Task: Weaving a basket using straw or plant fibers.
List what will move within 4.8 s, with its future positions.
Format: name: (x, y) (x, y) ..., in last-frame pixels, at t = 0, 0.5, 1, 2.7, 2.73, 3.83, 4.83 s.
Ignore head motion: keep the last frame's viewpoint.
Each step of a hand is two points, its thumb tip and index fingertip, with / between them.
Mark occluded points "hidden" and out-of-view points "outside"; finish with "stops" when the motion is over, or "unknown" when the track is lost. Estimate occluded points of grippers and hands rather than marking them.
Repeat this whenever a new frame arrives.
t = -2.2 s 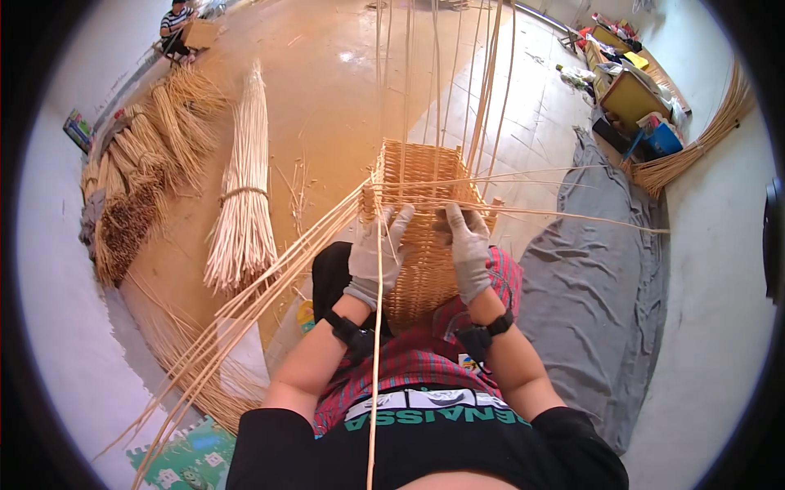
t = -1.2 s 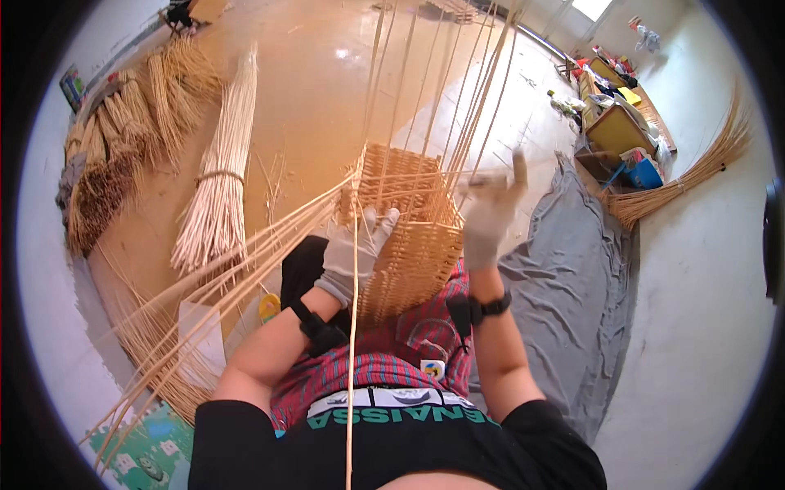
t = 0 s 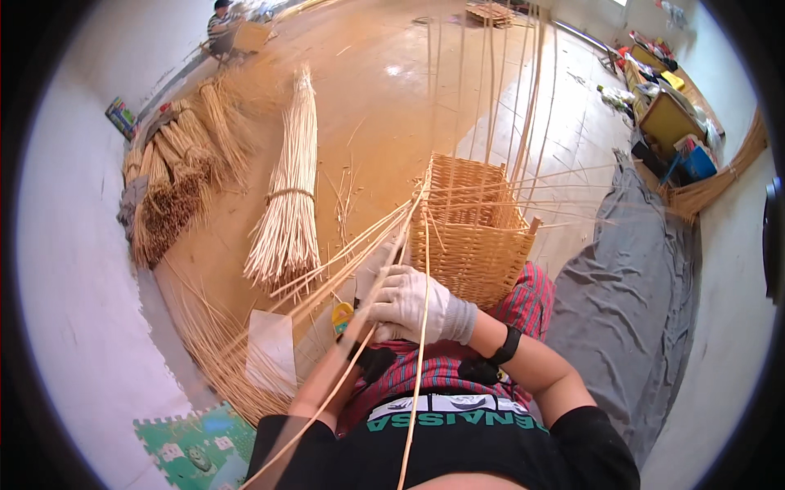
long pale willow strand: (421, 349) (554, 297) (629, 254) (620, 236) stops
left hand: (394, 243)/(410, 237) (390, 196)/(403, 206) (427, 250)/(395, 218) (441, 217)/(420, 192) (441, 215)/(419, 192) (485, 217)/(471, 222) (419, 247)/(415, 219)
right hand: (382, 335)/(371, 319) (488, 245)/(482, 256) (508, 236)/(510, 228) (458, 163)/(462, 141) (449, 163)/(450, 136) (521, 188)/(540, 157) (433, 202)/(441, 197)

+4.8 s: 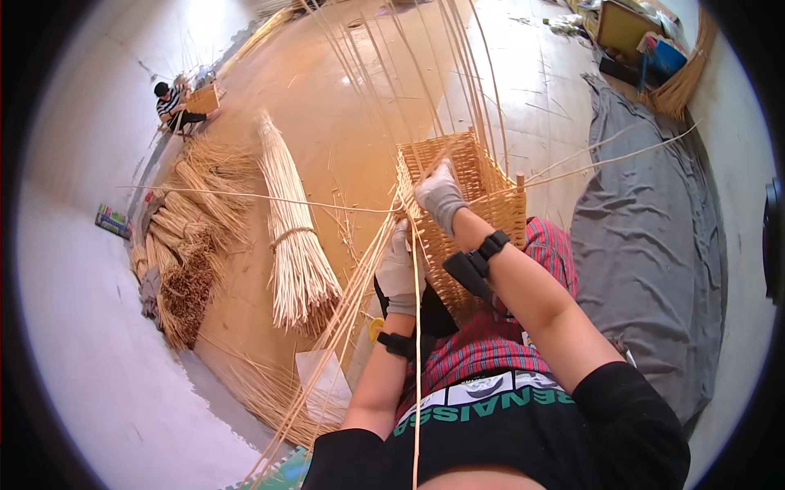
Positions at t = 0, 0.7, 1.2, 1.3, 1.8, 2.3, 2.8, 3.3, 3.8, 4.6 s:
woven wicker basket: (462, 214) (466, 210) (457, 218) (457, 216) (463, 212) (460, 207) (458, 203) (453, 201) (448, 214) (454, 211)
left hand: (418, 246)/(403, 222) (406, 243)/(400, 222) (420, 241)/(408, 221) (427, 234)/(419, 211) (448, 201)/(436, 189) (490, 217)/(506, 184) (489, 213)/(489, 196) (537, 161)/(533, 138) (400, 244)/(392, 246) (422, 216)/(407, 201)
right hand: (420, 196)/(426, 188) (404, 165)/(405, 146) (489, 204)/(479, 211) (492, 209)/(484, 210) (506, 178)/(515, 153) (576, 157)/(568, 150) (517, 184)/(519, 161) (512, 184)/(518, 177) (487, 210)/(491, 197) (451, 188)/(445, 173)

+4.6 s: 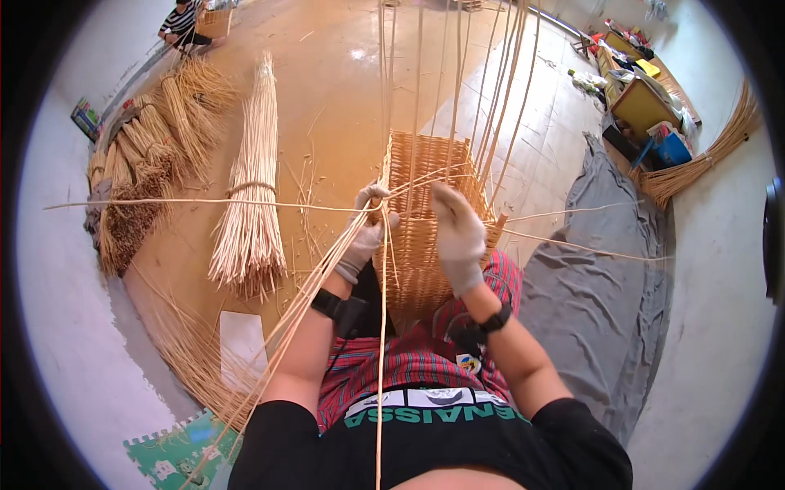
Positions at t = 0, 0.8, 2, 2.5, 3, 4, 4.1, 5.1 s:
long pale willow strand: (381, 349) (381, 349) (575, 248) (581, 252) stops
left hand: (398, 215)/(388, 195) (447, 214)/(438, 213) (401, 251)/(415, 224) (409, 239)/(431, 208) (439, 243)/(441, 227) (397, 209)/(387, 194) (397, 209)/(387, 195) (441, 245)/(450, 220)
right hand: (438, 198)/(438, 181) (489, 181)/(494, 149) (463, 219)/(452, 215) (505, 229)/(523, 208) (505, 232)/(511, 220) (418, 175)/(424, 146) (413, 162)/(420, 130) (466, 253)/(469, 232)

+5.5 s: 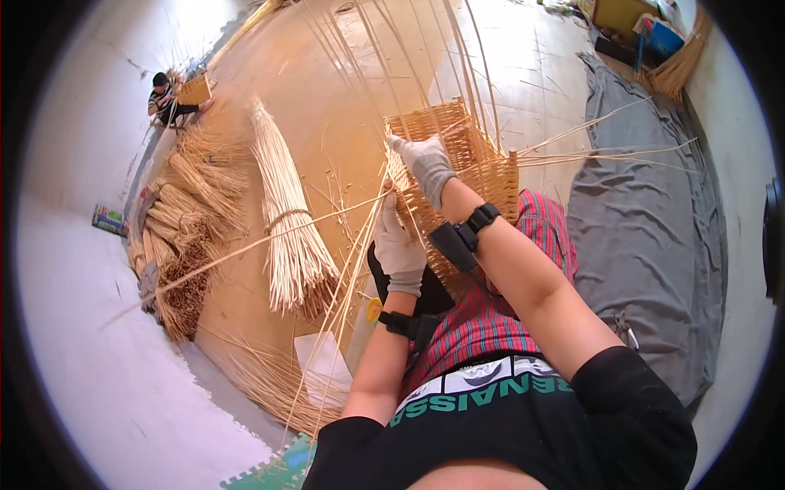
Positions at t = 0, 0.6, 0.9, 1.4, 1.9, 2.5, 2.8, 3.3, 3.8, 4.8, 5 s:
woven wicker basket: (454, 190) (451, 189) (452, 192) (452, 191) (447, 187) (464, 177) (463, 186) (449, 187) stops
thin willow strand: hidden (426, 153) (522, 169) (520, 166) (507, 168) (500, 198) (522, 208) hidden hidden hidden hidden
left hand: (416, 217)/(389, 195) (403, 215)/(390, 197) (407, 214)/(400, 197) (426, 187)/(431, 160) (421, 195)/(435, 181) (431, 184)/(436, 173) (424, 167)/(422, 153) (361, 277)/(371, 277) (403, 382)/(400, 381) (403, 375)/(398, 375) (417, 377)/(414, 376)
right hand: (391, 137)/(436, 132) (429, 152)/(421, 138) (482, 165)/(463, 169) (484, 164)/(480, 162) (457, 175)/(461, 168) (448, 223)/(439, 218) (468, 236)/(462, 231) (463, 308)/(461, 308) (470, 297)/(469, 297) (534, 300)/(527, 290) (553, 294)/(548, 288)

